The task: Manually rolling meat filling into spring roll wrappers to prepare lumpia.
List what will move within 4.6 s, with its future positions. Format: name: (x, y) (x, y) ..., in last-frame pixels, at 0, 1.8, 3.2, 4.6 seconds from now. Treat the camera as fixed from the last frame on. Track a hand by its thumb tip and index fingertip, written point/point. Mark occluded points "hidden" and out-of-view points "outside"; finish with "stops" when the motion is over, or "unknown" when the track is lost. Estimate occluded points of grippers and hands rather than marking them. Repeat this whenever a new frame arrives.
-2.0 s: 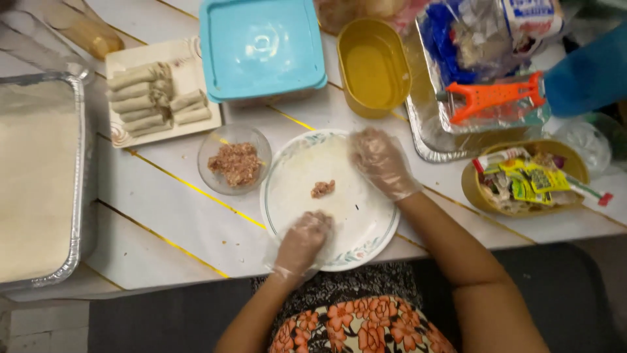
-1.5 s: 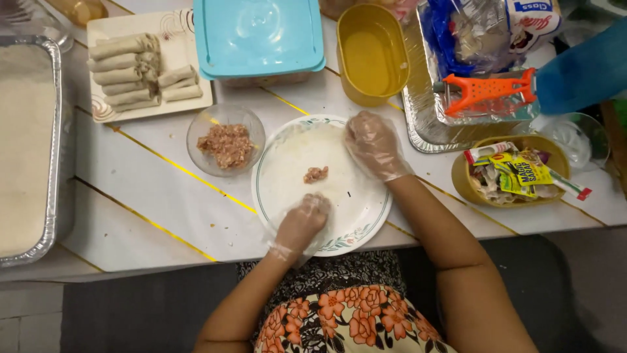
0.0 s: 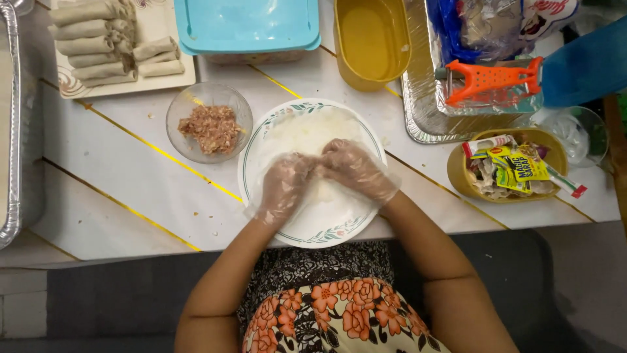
left hand: (320, 177)/(321, 166) (307, 176)/(308, 170) (317, 175)/(312, 165) (324, 179)/(322, 170)
right hand: (320, 179)/(316, 168) (332, 166)/(321, 162) (327, 163)/(323, 149) (331, 162)/(333, 159)

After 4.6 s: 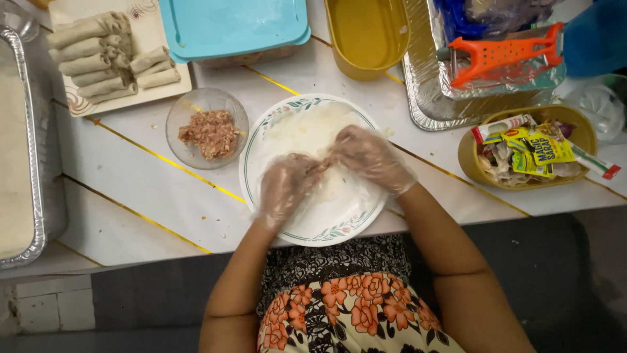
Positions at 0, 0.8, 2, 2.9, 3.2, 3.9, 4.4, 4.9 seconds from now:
small portion of meat filling: (324, 164) (318, 164) (320, 165) (315, 168) stops
left hand: (324, 177)/(322, 167) (318, 170)/(314, 163) (316, 172)/(317, 163) (319, 175)/(314, 171) (314, 177)/(309, 173) (286, 183)/(288, 176) (315, 175)/(309, 174) (292, 180)/(284, 167)
right hand: (329, 159)/(331, 156) (321, 165)/(320, 160) (324, 165)/(322, 159) (319, 168)/(317, 156) (321, 173)/(315, 161) (331, 157)/(327, 142) (316, 170)/(324, 163) (341, 150)/(341, 142)

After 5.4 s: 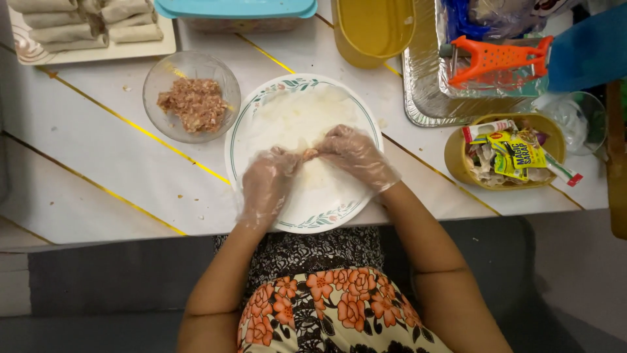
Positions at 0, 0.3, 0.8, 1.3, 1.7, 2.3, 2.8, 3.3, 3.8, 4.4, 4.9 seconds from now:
small portion of meat filling: (308, 155) (307, 157) (307, 159) (308, 162) stops
left hand: (298, 165)/(293, 164) (306, 169)/(305, 166) (308, 169)/(306, 156) (305, 169)/(307, 164) (298, 171)/(300, 168) (311, 176)/(313, 169) (307, 179)/(306, 175) (312, 171)/(310, 149) (303, 180)/(301, 159) (310, 159)/(297, 187) (308, 171)/(307, 162)
right hand: (315, 163)/(314, 152) (308, 163)/(313, 154) (309, 166)/(302, 153) (317, 167)/(313, 160) (309, 163)/(314, 152) (310, 174)/(306, 158) (314, 164)/(313, 154) (329, 157)/(324, 144) (320, 160)/(316, 148) (316, 165)/(315, 154) (313, 152)/(312, 142)

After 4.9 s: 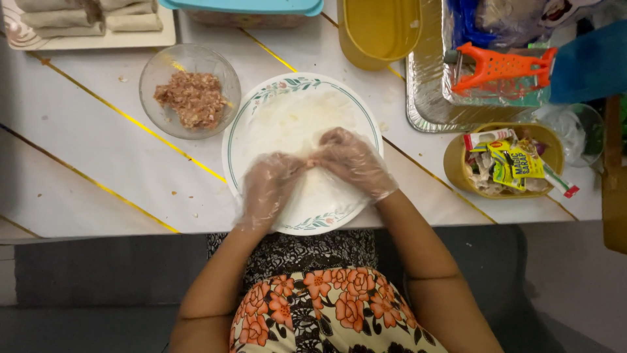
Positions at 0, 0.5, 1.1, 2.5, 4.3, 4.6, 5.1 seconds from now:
thin white spring roll wrapper: (301, 130) (301, 130) (301, 130) (303, 137) (312, 132) (310, 133) (308, 149)
left hand: (309, 170)/(309, 160) (314, 172)/(314, 166) (306, 175)/(310, 166) (220, 181)/(208, 163) (276, 171)/(292, 155) (276, 178)/(292, 160) (282, 183)/(292, 161)
right hand: (315, 150)/(315, 140) (318, 162)/(314, 154) (307, 172)/(306, 159) (281, 176)/(279, 164) (373, 58)/(365, 51) (362, 65)/(363, 63) (287, 154)/(264, 123)

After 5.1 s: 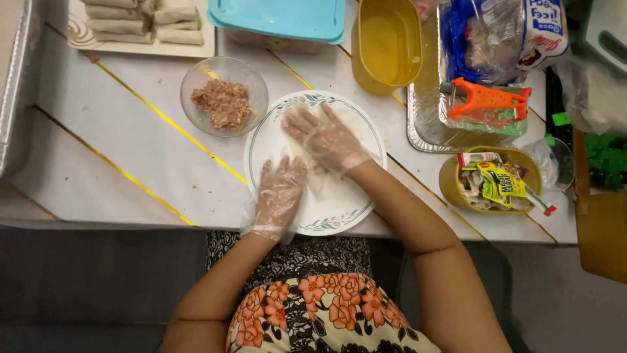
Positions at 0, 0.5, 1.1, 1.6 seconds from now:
thin white spring roll wrapper: (319, 160) (338, 152) stops
left hand: (295, 187)/(306, 168) (341, 123)/(341, 126) (347, 106)/(345, 116) (336, 108)/(338, 118)
right hand: (301, 162)/(283, 132) (387, 132)/(379, 116) (389, 129)/(381, 117) (383, 139)/(380, 122)

